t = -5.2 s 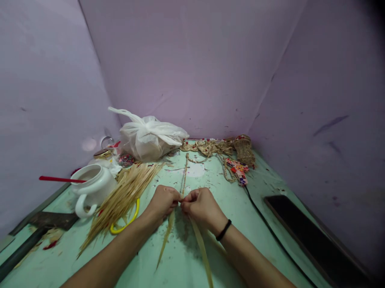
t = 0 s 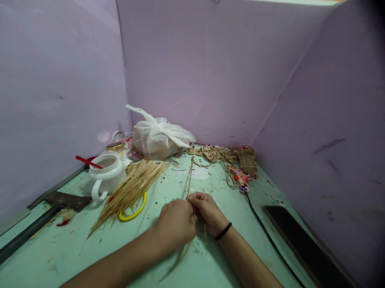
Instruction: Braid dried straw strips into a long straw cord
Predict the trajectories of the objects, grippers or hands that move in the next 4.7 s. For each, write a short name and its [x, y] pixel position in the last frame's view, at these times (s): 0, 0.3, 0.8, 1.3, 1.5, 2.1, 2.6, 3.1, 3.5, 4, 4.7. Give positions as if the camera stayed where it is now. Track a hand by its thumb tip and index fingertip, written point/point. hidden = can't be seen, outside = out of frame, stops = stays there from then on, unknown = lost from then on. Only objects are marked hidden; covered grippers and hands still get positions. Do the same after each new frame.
right hand: [188, 201]/[191, 203] [187, 199]/[190, 203] [192, 207]/[191, 212] [191, 195]/[192, 202] [186, 201]/[188, 207] [187, 206]/[188, 206] [186, 207]/[188, 205] [191, 215]/[188, 220] [193, 197]/[192, 203] [188, 207]/[191, 210] [188, 209]/[189, 205]

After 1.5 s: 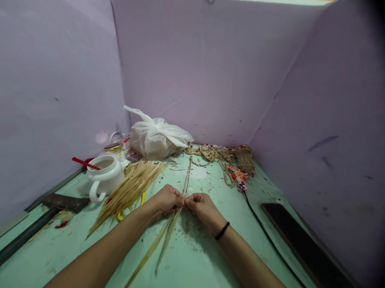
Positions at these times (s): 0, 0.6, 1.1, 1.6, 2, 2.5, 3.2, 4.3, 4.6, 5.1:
left hand: [185, 203]/[183, 207] [185, 218]/[185, 217] [184, 205]/[184, 210] [184, 207]/[181, 207] [185, 206]/[182, 208] [181, 207]/[179, 212] [184, 207]/[185, 213] [184, 209]/[182, 212] [181, 210]/[179, 214] [180, 213]/[176, 222]
right hand: [184, 201]/[186, 206] [185, 205]/[186, 205] [184, 207]/[185, 204] [189, 214]/[186, 219] [191, 197]/[190, 202] [186, 206]/[189, 210] [185, 208]/[187, 205] [190, 202]/[189, 203] [184, 209]/[188, 212] [184, 208]/[185, 209]

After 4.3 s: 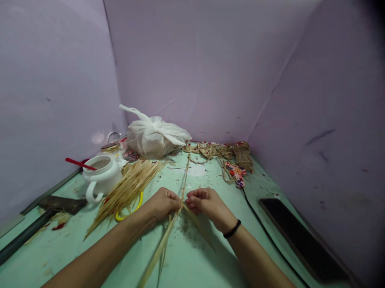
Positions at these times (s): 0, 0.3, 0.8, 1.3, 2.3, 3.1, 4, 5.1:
left hand: [181, 207]/[180, 210] [179, 208]/[177, 212] [178, 211]/[175, 220] [178, 200]/[176, 210] [181, 212]/[178, 215] [177, 213]/[176, 218] [184, 213]/[180, 216] [185, 213]/[181, 216]
right hand: [188, 200]/[187, 201] [182, 207]/[186, 209] [182, 206]/[183, 207] [180, 211]/[181, 211] [180, 218]/[183, 225] [180, 209]/[185, 215] [176, 212]/[181, 210] [189, 206]/[190, 206]

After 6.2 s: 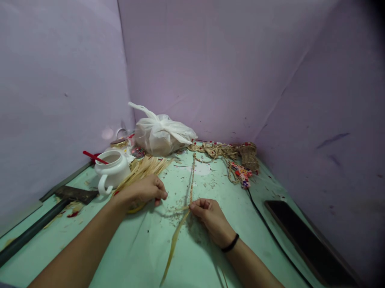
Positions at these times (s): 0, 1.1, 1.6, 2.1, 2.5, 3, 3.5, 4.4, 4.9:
dried straw strip: hidden [155, 203] [177, 197] [174, 219] [180, 223] [184, 231] [187, 229] [183, 217] [165, 227]
left hand: [168, 197]/[164, 201] [160, 195]/[147, 202] [176, 196]/[177, 199] [181, 209]/[185, 206] [185, 207]/[184, 214] [177, 233]/[183, 228] [180, 225]/[182, 229] [185, 209]/[187, 212] [189, 210]/[186, 213]

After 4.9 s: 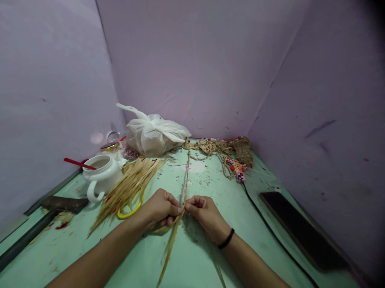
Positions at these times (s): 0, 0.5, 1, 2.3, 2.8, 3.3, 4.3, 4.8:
dried straw strip: [160, 230] [163, 234] [169, 236] hidden hidden hidden hidden hidden
left hand: [184, 211]/[181, 213] [185, 210]/[183, 212] [187, 212]/[185, 207] [183, 210]/[182, 212] [181, 210]/[181, 212] [185, 209]/[181, 212] [181, 201]/[180, 209] [180, 211]/[176, 215]
right hand: [184, 206]/[186, 209] [183, 206]/[186, 209] [184, 205]/[188, 208] [183, 206]/[187, 209] [188, 215]/[190, 222] [187, 199]/[188, 204] [181, 207]/[185, 211] [185, 211]/[184, 214]

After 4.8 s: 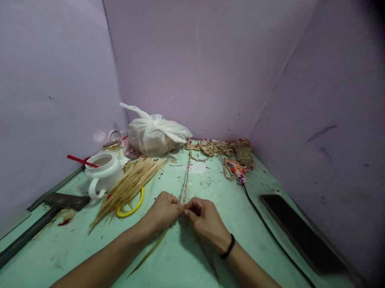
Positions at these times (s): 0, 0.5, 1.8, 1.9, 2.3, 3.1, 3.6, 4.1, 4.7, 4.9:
dried straw strip: hidden hidden hidden hidden hidden hidden hidden [203, 183] [205, 240] [203, 237]
left hand: [181, 211]/[177, 215] [184, 210]/[182, 214] [183, 228]/[181, 232] [185, 228]/[181, 233] [181, 214]/[181, 219] [186, 218]/[186, 219] unknown
right hand: [186, 211]/[184, 214] [185, 219]/[183, 228] [181, 211]/[185, 214] [181, 213]/[184, 214] [182, 216]/[184, 215] [190, 174]/[191, 176] [158, 165]/[160, 164] [173, 164]/[176, 165] [193, 218]/[192, 213] [190, 216]/[190, 213]

